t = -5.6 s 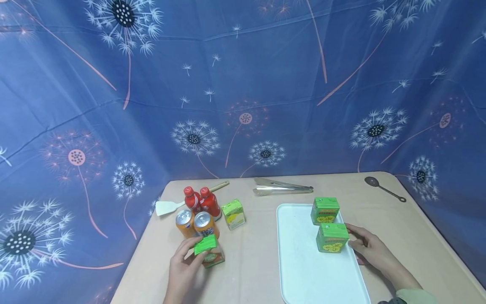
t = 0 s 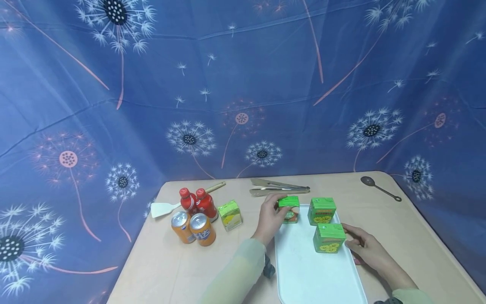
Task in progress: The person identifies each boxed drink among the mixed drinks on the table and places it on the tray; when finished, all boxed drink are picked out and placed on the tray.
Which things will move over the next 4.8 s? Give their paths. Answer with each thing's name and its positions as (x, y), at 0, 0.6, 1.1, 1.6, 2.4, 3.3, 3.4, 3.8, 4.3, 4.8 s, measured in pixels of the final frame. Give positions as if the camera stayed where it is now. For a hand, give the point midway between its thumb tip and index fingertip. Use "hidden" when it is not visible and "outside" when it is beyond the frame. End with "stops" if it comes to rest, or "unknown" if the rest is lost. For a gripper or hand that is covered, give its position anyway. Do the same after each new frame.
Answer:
left hand: (296, 201) (295, 201) (294, 203) (286, 208) (262, 218) (231, 227) (229, 226) (226, 221) (228, 214) (229, 211)

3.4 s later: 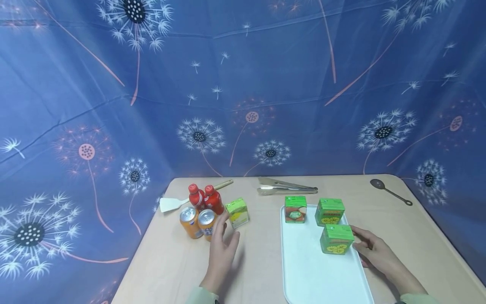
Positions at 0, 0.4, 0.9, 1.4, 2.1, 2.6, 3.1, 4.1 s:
lime green and yellow drink carton: (238, 213) (238, 213) (238, 212) (238, 211) (239, 213) (241, 214) (252, 217) (287, 227)
left hand: (237, 223) (234, 218) (236, 211) (237, 208) (238, 209) (241, 211) (252, 212) (289, 220)

